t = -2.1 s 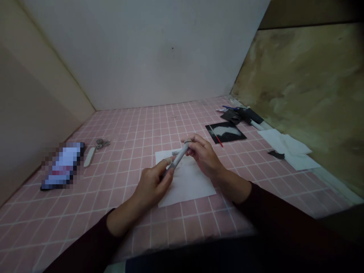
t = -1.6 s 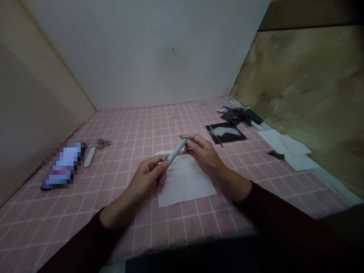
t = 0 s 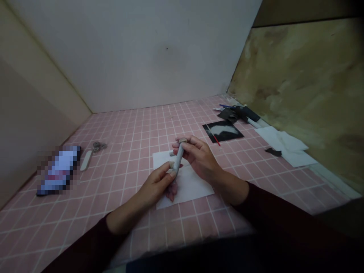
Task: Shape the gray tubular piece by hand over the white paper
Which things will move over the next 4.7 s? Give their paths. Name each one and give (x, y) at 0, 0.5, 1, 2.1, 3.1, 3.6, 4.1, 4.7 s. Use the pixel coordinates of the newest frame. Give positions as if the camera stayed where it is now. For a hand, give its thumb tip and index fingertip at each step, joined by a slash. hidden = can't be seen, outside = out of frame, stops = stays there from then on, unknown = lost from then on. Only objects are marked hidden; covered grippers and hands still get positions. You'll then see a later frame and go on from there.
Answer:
gray rolled tube: (177, 162) (177, 161) (178, 162) (173, 154) (168, 163) (166, 163) (170, 162) (167, 163)
left hand: (178, 171)/(182, 167) (177, 170)/(183, 166) (178, 172)/(185, 169) (165, 162)/(166, 165) (166, 172)/(166, 162) (161, 168)/(160, 163) (164, 170)/(160, 166) (161, 170)/(158, 167)
right hand: (182, 144)/(179, 141) (182, 141)/(178, 137) (182, 143)/(178, 139) (183, 140)/(183, 147) (170, 164)/(178, 169) (173, 163)/(181, 168) (171, 164)/(178, 174) (172, 165)/(177, 170)

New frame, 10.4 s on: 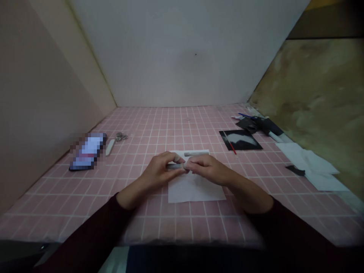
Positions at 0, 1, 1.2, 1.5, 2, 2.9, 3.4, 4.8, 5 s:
gray rolled tube: (184, 166) (189, 167) (190, 163) (190, 161) (190, 163) (188, 169) (192, 158) (193, 159) (192, 163)
left hand: (183, 168)/(181, 164) (185, 169)/(184, 163) (183, 167)/(182, 162) (183, 167)/(181, 163) (185, 167)/(181, 165) (185, 171)/(184, 165) (183, 164)/(179, 164) (180, 163)/(180, 157) (182, 166)/(183, 159)
right hand: (190, 163)/(193, 173) (195, 162)/(197, 174) (195, 160)/(197, 172) (195, 161)/(197, 172) (193, 166)/(192, 168) (194, 162)/(199, 175) (196, 162)/(196, 165) (196, 163)/(196, 166) (196, 164)/(198, 172)

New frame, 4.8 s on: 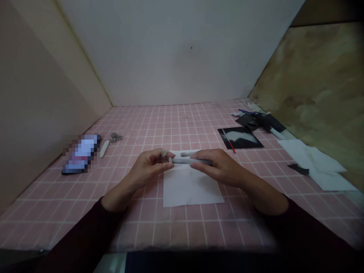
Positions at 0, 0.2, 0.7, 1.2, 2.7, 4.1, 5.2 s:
gray rolled tube: (188, 161) (187, 165) (186, 164) (181, 169) (190, 159) (188, 162) (184, 169)
left hand: (175, 165)/(174, 158) (176, 168)/(178, 161) (177, 167)/(175, 161) (178, 171)/(174, 167) (178, 167)/(177, 165) (180, 170)/(179, 164) (180, 170)/(178, 166)
right hand: (191, 165)/(192, 168) (190, 166)/(193, 174) (187, 161)/(189, 174) (185, 168)/(187, 173) (192, 167)/(193, 166) (191, 159)/(199, 167) (191, 165)/(191, 165)

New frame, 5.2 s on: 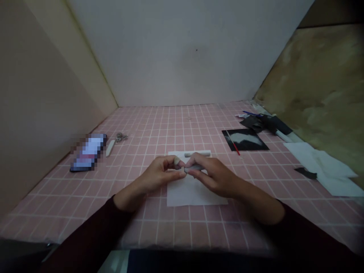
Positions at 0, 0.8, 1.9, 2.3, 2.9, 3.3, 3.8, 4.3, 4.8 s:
gray rolled tube: (188, 169) (194, 156) (187, 163) (186, 167) (187, 167) (189, 164) (194, 159) (190, 165) (195, 162)
right hand: (195, 165)/(195, 165) (198, 155)/(203, 164) (196, 158)/(199, 163) (195, 162)/(196, 164) (198, 165)/(194, 166) (199, 163)/(196, 163) (199, 161)/(196, 161) (198, 164)/(195, 164) (198, 162)/(198, 165)

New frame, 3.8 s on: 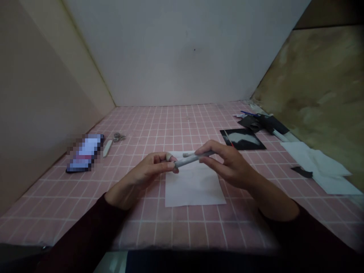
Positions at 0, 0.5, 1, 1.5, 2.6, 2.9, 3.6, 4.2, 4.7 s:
gray rolled tube: (192, 159) (188, 165) (193, 161) (191, 158) (191, 160) (192, 161) (192, 157) (190, 158) (189, 162)
left hand: (179, 166)/(178, 166) (180, 169)/(180, 167) (182, 172)/(179, 166) (179, 169)/(175, 163) (176, 164)/(173, 161) (176, 164)/(173, 161) (175, 163)/(174, 156) stops
right hand: (197, 161)/(194, 160) (196, 164)/(193, 164) (195, 161)/(196, 164) (201, 154)/(200, 156) (201, 165)/(196, 165) (201, 164)/(201, 166) (200, 149)/(203, 159) (199, 148)/(198, 160) (195, 165)/(185, 162)

